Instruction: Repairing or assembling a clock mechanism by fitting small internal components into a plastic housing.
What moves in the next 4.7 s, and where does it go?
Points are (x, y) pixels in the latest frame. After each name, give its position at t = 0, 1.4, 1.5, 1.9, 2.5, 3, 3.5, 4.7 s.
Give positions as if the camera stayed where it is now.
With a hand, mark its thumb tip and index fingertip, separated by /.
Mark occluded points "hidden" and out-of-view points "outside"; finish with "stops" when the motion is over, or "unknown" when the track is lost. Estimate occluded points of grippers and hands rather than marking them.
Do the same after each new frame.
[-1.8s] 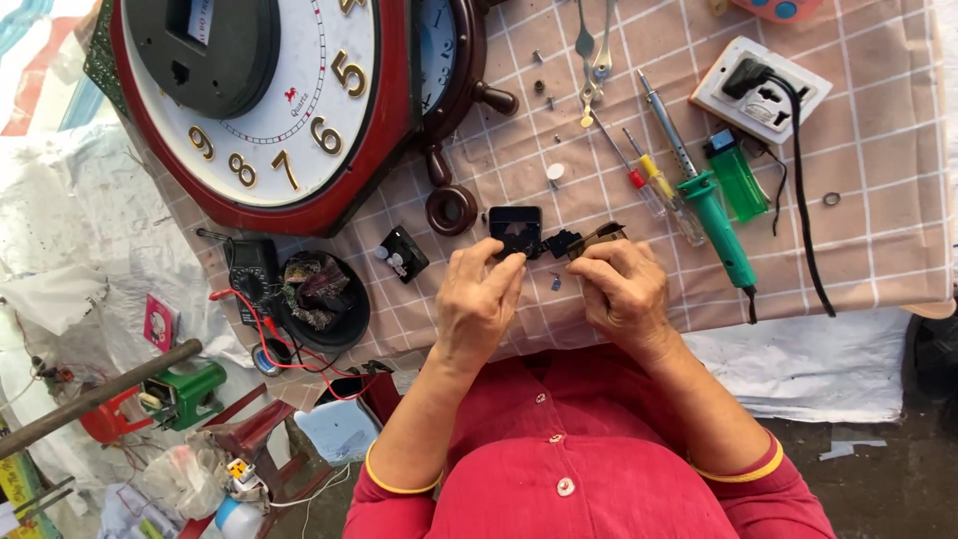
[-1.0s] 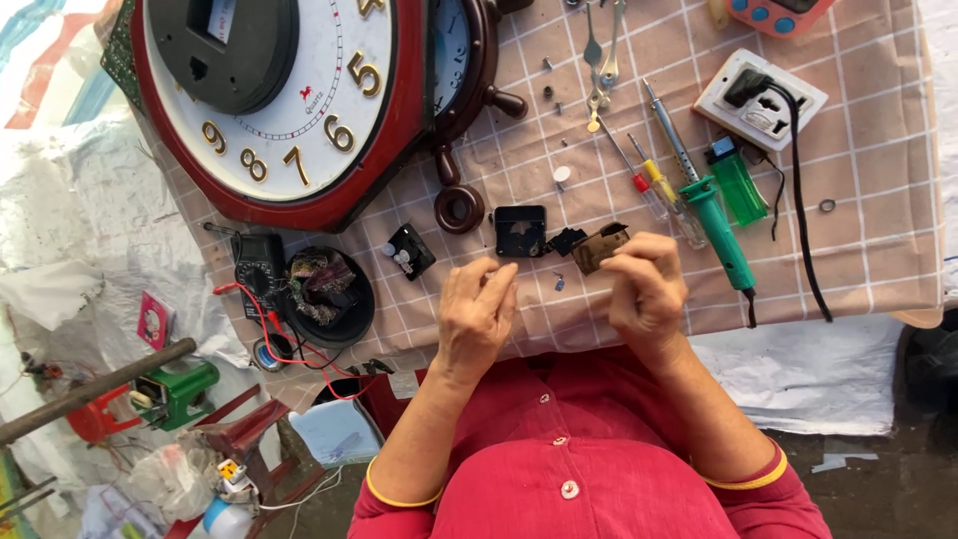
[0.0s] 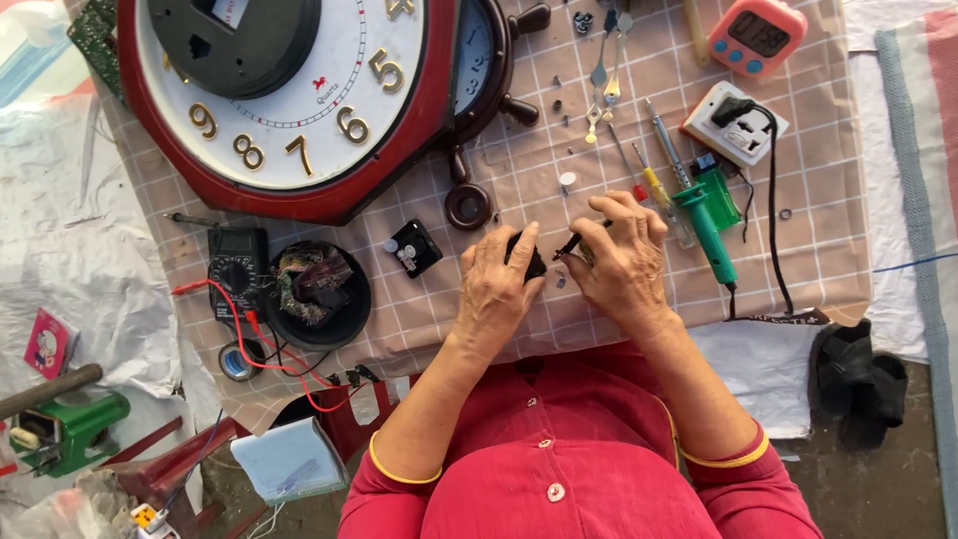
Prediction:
black square clock movement housing: (525, 253) (511, 271) (520, 273) (531, 273) (525, 259) (523, 253) stops
small black inner mechanism piece: (570, 246) (569, 249) (573, 249) (582, 254) (529, 267) hidden hidden hidden
left hand: (542, 276)/(536, 225) (514, 290)/(511, 279) (517, 294)/(523, 285) (523, 287)/(528, 272) (533, 279)/(514, 245) stops
right hand: (562, 254)/(572, 227) (561, 257)/(572, 231) (563, 259)/(575, 233) (575, 268)/(589, 243) (528, 281)/(531, 262) (574, 244)/(561, 246) (552, 259)/(551, 249) (567, 250)/(550, 240)

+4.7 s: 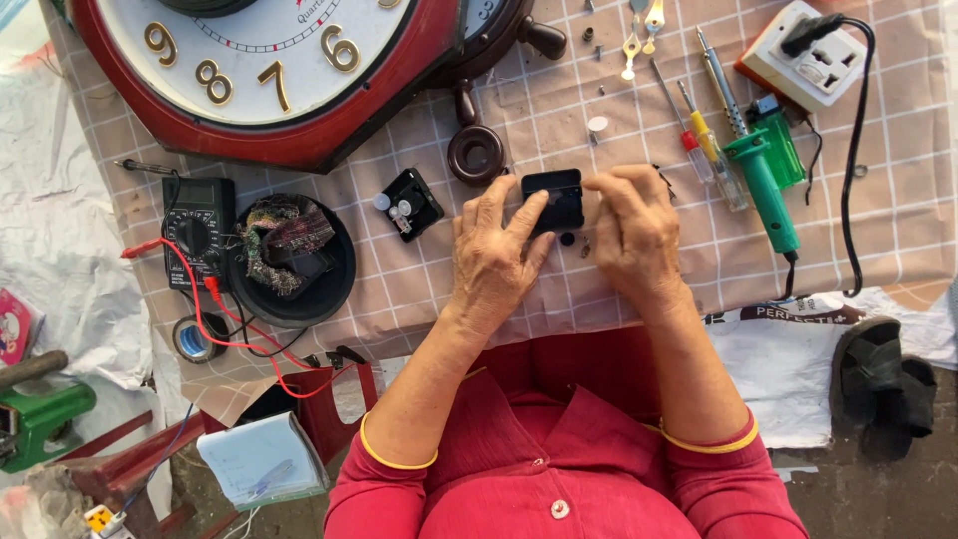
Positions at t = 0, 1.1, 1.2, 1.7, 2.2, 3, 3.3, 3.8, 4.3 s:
left hand: (552, 233)/(543, 196) (570, 227)/(570, 196) (572, 228)/(568, 197) (568, 224)/(566, 209) (561, 229)/(564, 217) (553, 222)/(548, 201) (545, 230)/(545, 203) (560, 240)/(559, 202) (564, 237)/(561, 208)

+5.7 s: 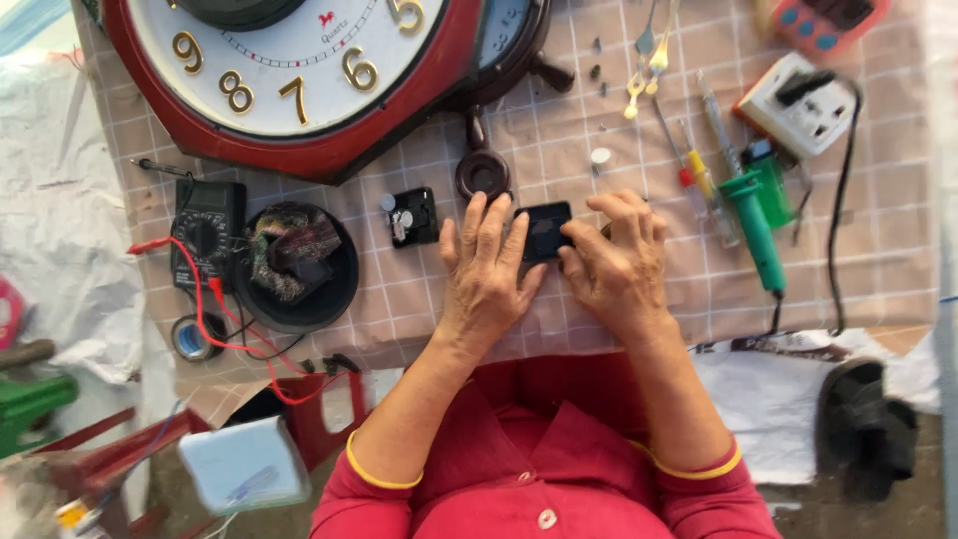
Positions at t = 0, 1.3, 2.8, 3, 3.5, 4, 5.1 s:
left hand: (545, 264)/(523, 219) (539, 263)/(525, 233) (560, 262)/(554, 228) (561, 258)/(555, 228) (559, 258)/(556, 235) (552, 260)/(538, 227) (550, 259)/(542, 232)
right hand: (559, 249)/(565, 232) (557, 251)/(557, 232) (562, 251)/(565, 241) (585, 242)/(582, 236) (635, 231)/(622, 231) (564, 260)/(568, 234) (565, 258)/(570, 248)

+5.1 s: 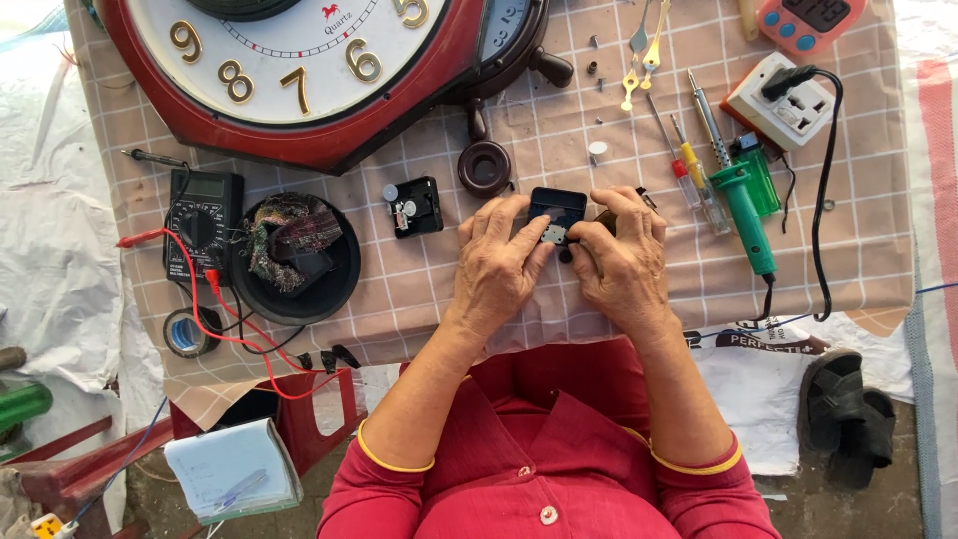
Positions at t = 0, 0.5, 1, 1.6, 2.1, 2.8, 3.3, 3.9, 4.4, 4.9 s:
left hand: (554, 243)/(546, 218) (551, 239)/(545, 219) (549, 238)/(546, 220) (551, 243)/(552, 241) (550, 240)/(549, 243) (550, 241)/(546, 242) (555, 242)/(550, 211) stops
right hand: (568, 243)/(573, 233) (568, 243)/(572, 233) (563, 245)/(576, 229) (565, 244)/(574, 230) (560, 246)/(567, 221) (559, 241)/(560, 217) (560, 243)/(560, 218) (564, 242)/(562, 217) (624, 234)/(623, 207) (624, 236)/(623, 221)

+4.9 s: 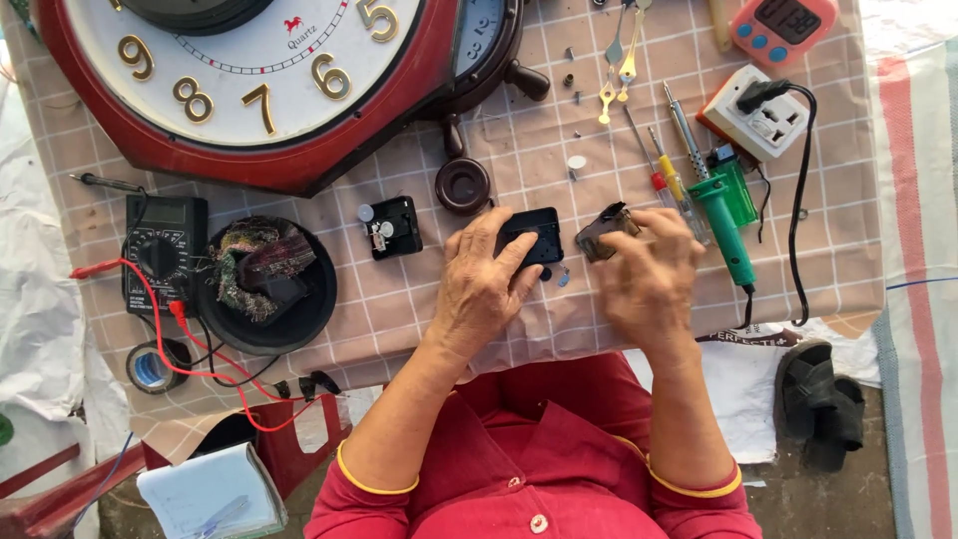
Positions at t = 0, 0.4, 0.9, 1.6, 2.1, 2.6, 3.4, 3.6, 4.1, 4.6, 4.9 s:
crumpled multicolored cloth: (262, 268) (262, 268) (262, 268) (262, 268) (262, 268) (250, 273) (600, 348) (630, 319) (553, 305) (527, 322) (543, 318)
left hand: (543, 264)/(532, 234) (542, 265)/(530, 233) (541, 267)/(530, 230) (534, 270)/(514, 216) (527, 278)/(508, 222) (284, 293)/(243, 290) (492, 412)/(495, 396) (448, 304)/(440, 278) (323, 328)/(272, 299) (389, 310)/(345, 261) (407, 260)/(384, 195)
right hand: (605, 255)/(604, 240) (586, 261)/(596, 248) (564, 283)/(566, 273) (538, 222)/(547, 223) (559, 242)/(533, 235) (588, 273)/(574, 271) (594, 350)/(588, 334) (648, 324)/(646, 277) (531, 308)/(528, 289) (507, 328)/(499, 316) (527, 342)/(519, 331)

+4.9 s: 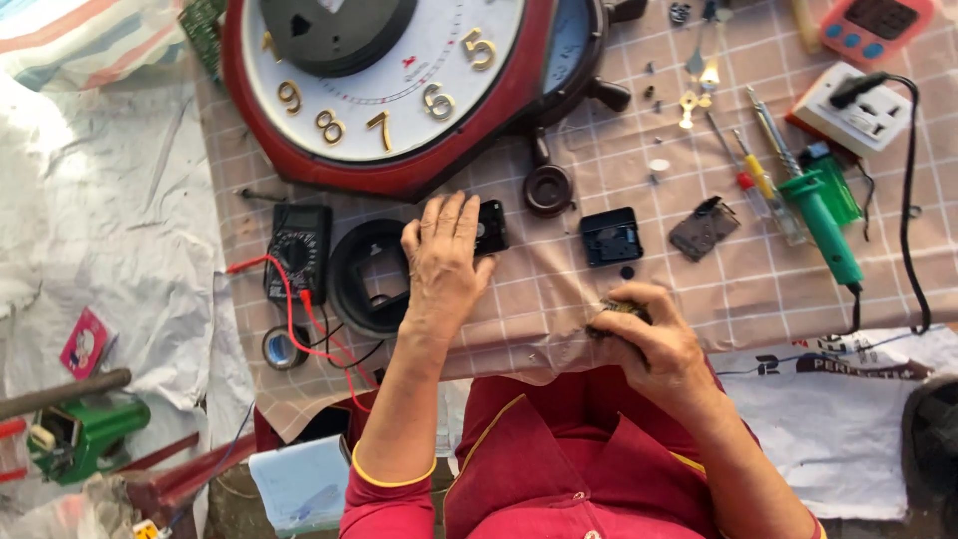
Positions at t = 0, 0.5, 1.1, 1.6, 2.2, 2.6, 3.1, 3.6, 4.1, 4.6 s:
black square clock movement housing: (611, 237) (614, 238) (611, 274) (602, 263) (614, 263) (609, 265) stops
crumpled multicolored cloth: (620, 317) (646, 264) (640, 277) (675, 308) (399, 280) (413, 280) stops
left hand: (492, 259)/(475, 199) (630, 274)/(619, 222) (641, 302)/(637, 276) (628, 288)/(621, 267) (616, 291)/(608, 258) (610, 296)/(601, 252) (621, 292)/(610, 252) (620, 284)/(610, 252) (616, 280)/(607, 265) (606, 274)/(598, 273)
right hand: (606, 330)/(598, 318) (649, 264)/(653, 253) (661, 261)/(657, 256) (690, 290)/(685, 283) (400, 308)/(380, 275) (660, 268)/(650, 258) (621, 286)/(624, 270) (631, 278)/(634, 272) (648, 272)/(644, 257) (649, 273)/(645, 257)

